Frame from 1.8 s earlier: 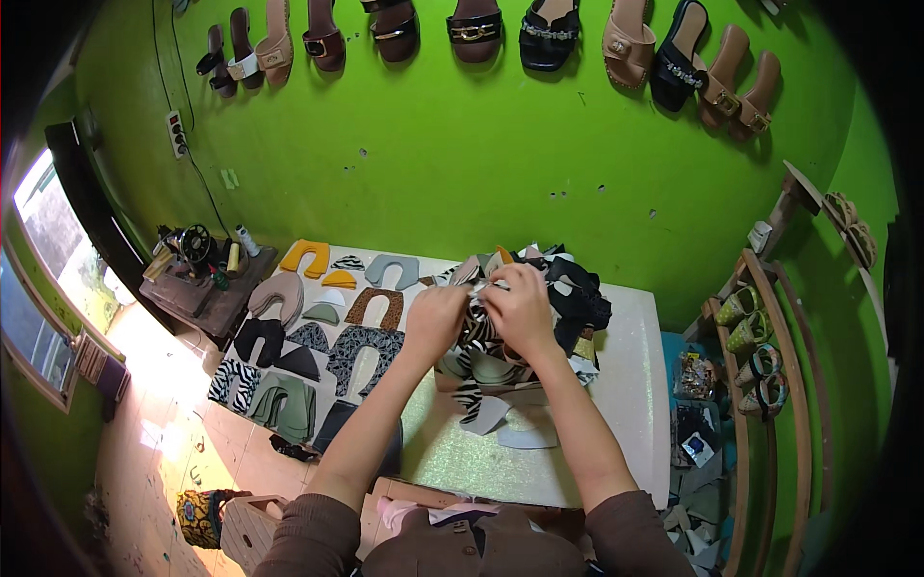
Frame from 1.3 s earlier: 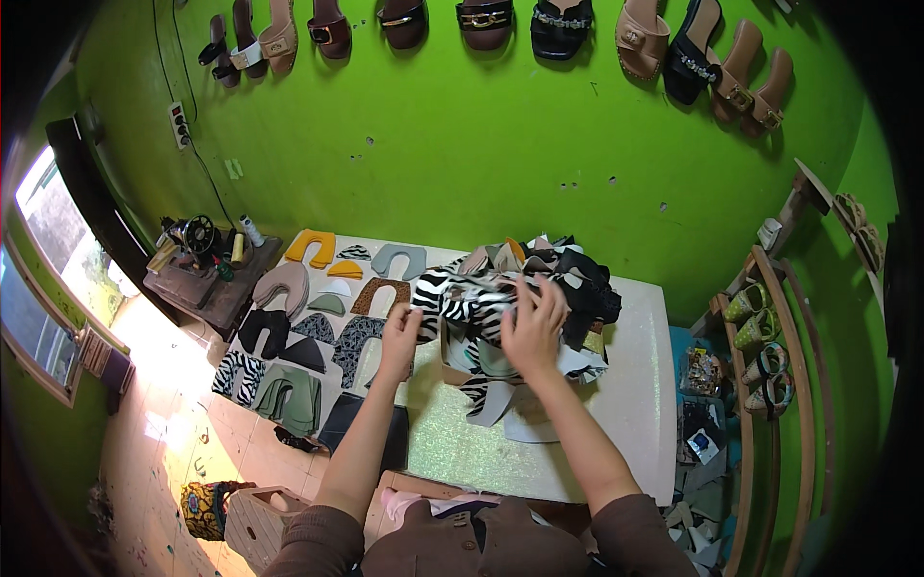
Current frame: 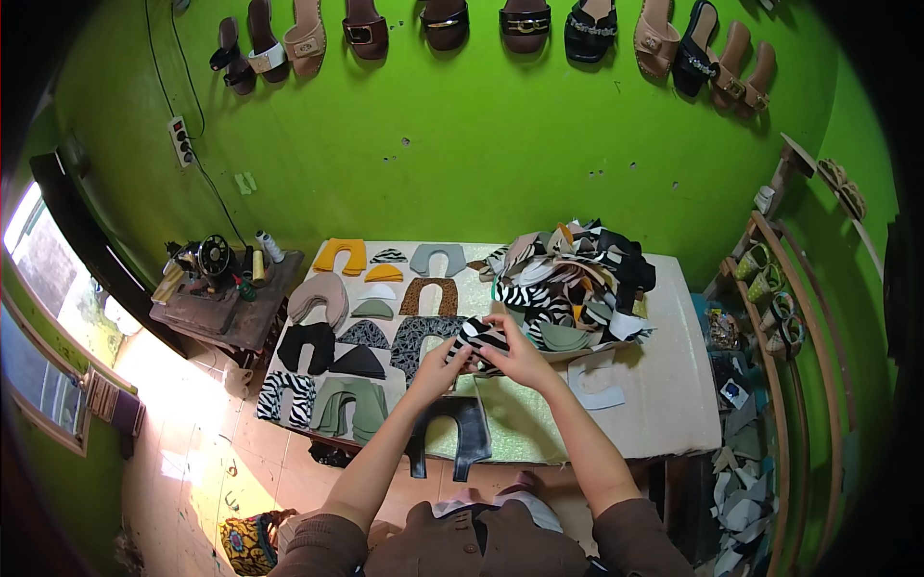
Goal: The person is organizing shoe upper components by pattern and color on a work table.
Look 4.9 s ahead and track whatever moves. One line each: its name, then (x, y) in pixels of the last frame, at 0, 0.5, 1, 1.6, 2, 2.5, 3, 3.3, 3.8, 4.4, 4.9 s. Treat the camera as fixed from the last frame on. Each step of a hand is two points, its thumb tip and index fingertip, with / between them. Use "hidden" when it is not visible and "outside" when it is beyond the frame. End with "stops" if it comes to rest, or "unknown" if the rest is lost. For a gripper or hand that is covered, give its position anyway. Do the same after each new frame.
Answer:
zebra-print U-shaped shoe upper: (481, 338) (458, 373) (455, 385) (464, 394) (474, 377) (497, 318) (474, 310) (464, 317) (502, 310) (516, 332) (515, 341)
zebra-print shoe upper with green edge: (528, 296) (528, 296) (528, 296) (528, 296) (528, 296) (528, 296) (515, 296) (524, 274) (508, 302) (530, 314) (526, 322)
left hand: (468, 348)/(469, 344) (437, 348)/(462, 365) (442, 381)/(452, 376) (449, 404)/(464, 382) (455, 380)/(461, 361) (469, 330)/(471, 318) (463, 315)/(462, 303) (458, 315)/(458, 306) (504, 306)/(498, 299) (514, 338)/(521, 316) (518, 332)/(517, 336)
right hand: (482, 350)/(484, 332) (482, 380)/(467, 348) (464, 384)/(461, 344) (482, 388)/(485, 382) (492, 391)/(487, 375) (524, 335)/(521, 328) (530, 311)/(525, 295) (545, 286)/(539, 283) (524, 346)/(524, 319) (548, 332)/(540, 293) (545, 325)/(558, 292)

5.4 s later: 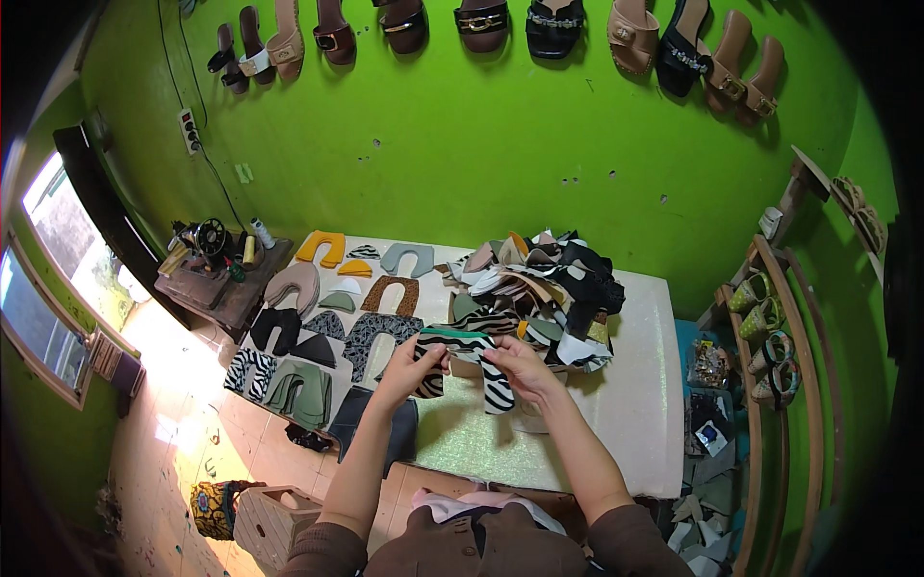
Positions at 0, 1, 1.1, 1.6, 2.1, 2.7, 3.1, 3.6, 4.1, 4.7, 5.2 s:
zebra-print U-shaped shoe upper: (456, 351) (449, 356) (438, 357) (357, 374) (318, 389) (320, 395) (297, 376) (268, 373) stops
zebra-print shoe upper with green edge: (461, 342) (449, 347) (437, 348) (351, 364) (310, 378) (312, 384) (289, 366) (261, 365) stops
left hand: (443, 346)/(443, 350) (434, 360)/(433, 355) (424, 362)/(423, 358) (338, 373)/(345, 375) (308, 390)/(305, 369) (311, 393)/(309, 371) (279, 365)/(284, 351) (253, 365)/(254, 365) (259, 362)/(257, 358) (261, 370)/(253, 355) (264, 387)/(258, 353)
right hand: (486, 351)/(481, 346) (460, 361)/(475, 328) (454, 359)/(464, 333) (371, 362)/(370, 376) (319, 390)/(328, 374) (326, 395)/(335, 375) (313, 377)/(312, 373) (283, 378)/(295, 372) (284, 377)/(292, 369) (276, 383)/(282, 370) (277, 384)/(279, 365)

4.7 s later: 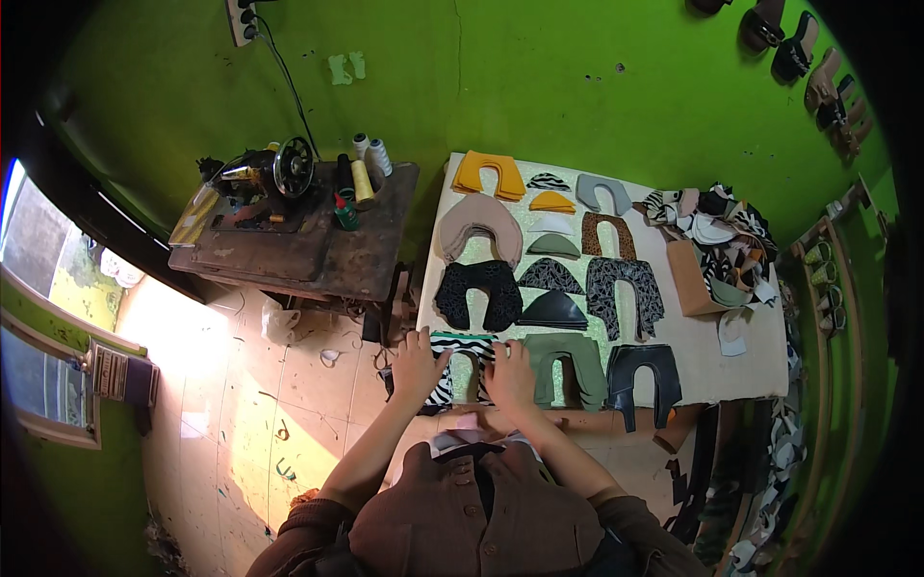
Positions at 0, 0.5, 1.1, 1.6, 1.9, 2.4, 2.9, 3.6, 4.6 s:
left hand: (452, 355)/(426, 335) (453, 375)/(438, 331) (460, 365)/(447, 330) (458, 366)/(457, 339) (479, 364)/(475, 337) (624, 379)/(620, 372) (648, 392)/(647, 373) (680, 372)/(679, 351) (711, 300)/(710, 289)
right hand: (489, 367)/(496, 347) (479, 366)/(477, 340) (475, 366)/(480, 336) (468, 365)/(476, 336) (498, 365)/(511, 337) (634, 384)/(638, 370) (657, 401)/(662, 383) (690, 379)/(690, 364) (706, 293)/(703, 289)

